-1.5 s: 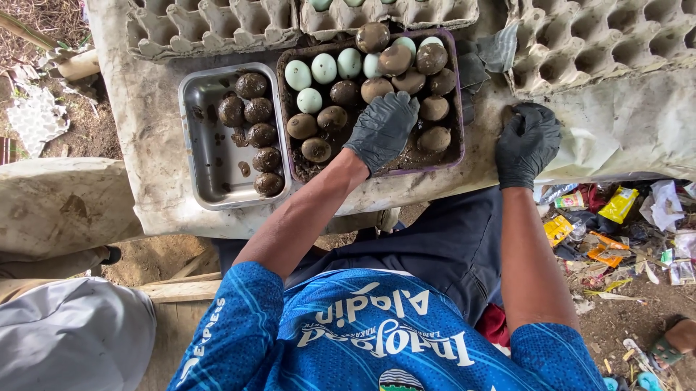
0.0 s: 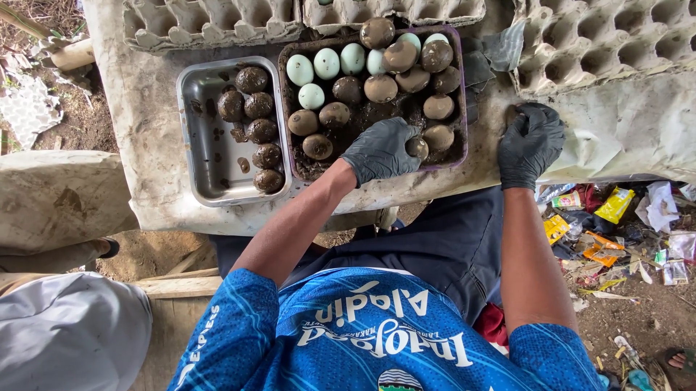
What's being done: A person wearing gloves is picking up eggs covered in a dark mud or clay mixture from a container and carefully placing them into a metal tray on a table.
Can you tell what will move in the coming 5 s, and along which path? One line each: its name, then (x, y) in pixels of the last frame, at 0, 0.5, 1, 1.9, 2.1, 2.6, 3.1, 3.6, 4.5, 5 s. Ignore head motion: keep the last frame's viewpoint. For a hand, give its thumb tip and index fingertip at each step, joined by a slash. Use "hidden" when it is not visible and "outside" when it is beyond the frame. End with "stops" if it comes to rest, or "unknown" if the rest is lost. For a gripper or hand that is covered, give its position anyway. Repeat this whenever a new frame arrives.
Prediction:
mud-coated egg: (415, 148) (372, 138) (383, 146) (390, 137) (392, 135) (414, 148) (382, 126) (358, 150) (387, 125) (415, 127)
left hand: (421, 162)/(413, 149) (366, 140)/(357, 132) (388, 162)/(378, 148) (401, 121)/(403, 99) (396, 148)/(394, 111) (419, 164)/(410, 142) (390, 145)/(372, 131) (366, 155)/(344, 140) (391, 137)/(380, 118) (422, 141)/(415, 113)

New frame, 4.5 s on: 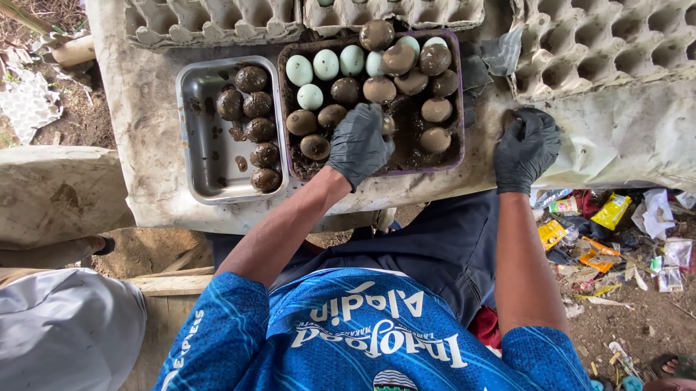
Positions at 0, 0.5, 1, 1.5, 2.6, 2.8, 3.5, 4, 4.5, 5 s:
mud-coated egg: (385, 126) (413, 129) (383, 147) (386, 137) (372, 148) (370, 151) stops
mud-coated egg: (380, 90) (380, 90) (380, 90) (380, 90) (380, 90) (380, 90) (383, 97) (377, 91) (385, 108) (388, 110)
left hand: (389, 138)/(378, 119) (420, 143)/(413, 115) (383, 159)/(377, 142) (383, 147)/(383, 112) (379, 164)/(364, 139) (380, 147)/(365, 129) (385, 107)/(366, 78) (369, 84)/(356, 75) (387, 123)/(375, 99) (391, 126)/(387, 95)

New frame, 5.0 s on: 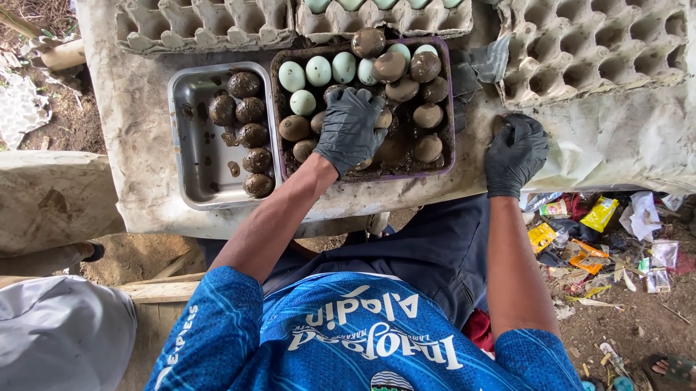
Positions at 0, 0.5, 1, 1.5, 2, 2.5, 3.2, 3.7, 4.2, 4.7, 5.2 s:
mud-coated egg: (380, 116) (388, 125) (369, 106) (379, 130) (374, 129) (369, 127) (386, 122) (367, 126) (375, 116) (380, 107) (386, 142)
left hand: (383, 132)/(379, 101) (392, 142)/(387, 109) (367, 126)/(365, 100) (384, 147)/(383, 105) (374, 100)/(378, 101) (367, 131)/(374, 107) (388, 136)/(384, 112) (370, 132)/(362, 122) (379, 120)/(372, 107) (384, 119)/(376, 97) (392, 142)/(381, 139)

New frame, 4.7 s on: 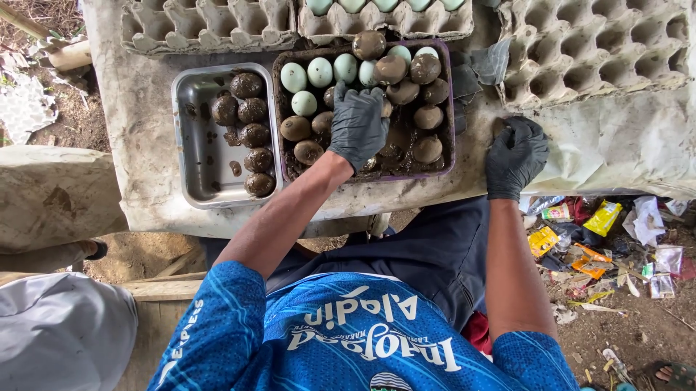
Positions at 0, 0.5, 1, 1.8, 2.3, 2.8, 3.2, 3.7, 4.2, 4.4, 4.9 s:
mud-coated egg: (382, 108) (387, 142) (386, 141) (385, 140) hidden hidden hidden (363, 126) (364, 120) (364, 118) (366, 112)
left hand: (385, 120)/(378, 98) (393, 143)/(382, 140) (368, 103)/(368, 95) (391, 143)/(385, 127) (376, 99)/(367, 94) (385, 91)/(383, 81) (365, 97)/(352, 102) (368, 131)/(358, 122) (354, 112)/(352, 107) (368, 115)/(360, 112) (364, 102)/(357, 105)

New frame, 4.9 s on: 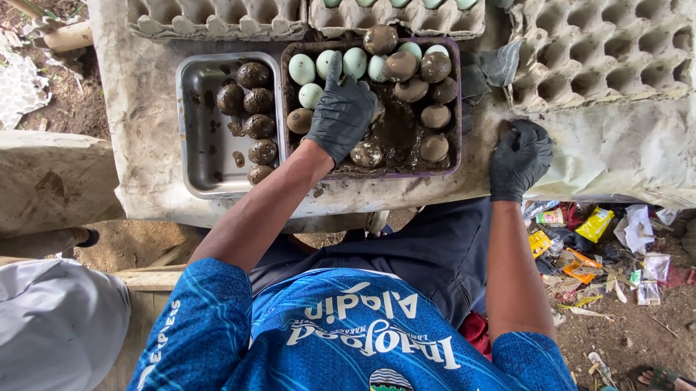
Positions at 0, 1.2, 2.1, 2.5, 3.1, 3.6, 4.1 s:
mud-coated egg: (367, 153) (400, 139) (400, 157) (389, 151) (382, 149) (399, 145) hidden
left hand: (371, 99)/(363, 101) (400, 161)/(397, 140) (398, 173)/(397, 143) (392, 157)/(384, 139) (402, 149)/(386, 144) (401, 156)/(403, 129) (381, 160)/(384, 141)

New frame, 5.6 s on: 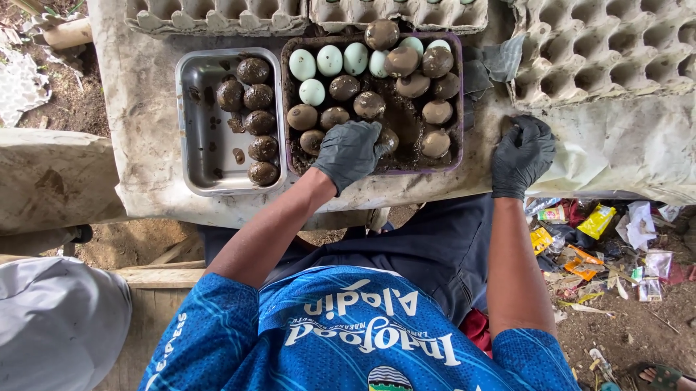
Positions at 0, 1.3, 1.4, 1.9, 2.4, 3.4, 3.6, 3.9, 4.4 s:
mud-coated egg: (385, 140) (393, 134) (394, 137) (382, 143) (399, 147) (401, 140) (402, 139) (402, 137) (389, 147)
left hand: (383, 146)/(377, 130) (397, 130)/(383, 131) (402, 145)/(389, 136) (378, 143)/(378, 132) (403, 161)/(402, 134) (398, 157)/(394, 142) (386, 137)/(383, 131) (410, 151)/(409, 124) (393, 157)/(392, 128)

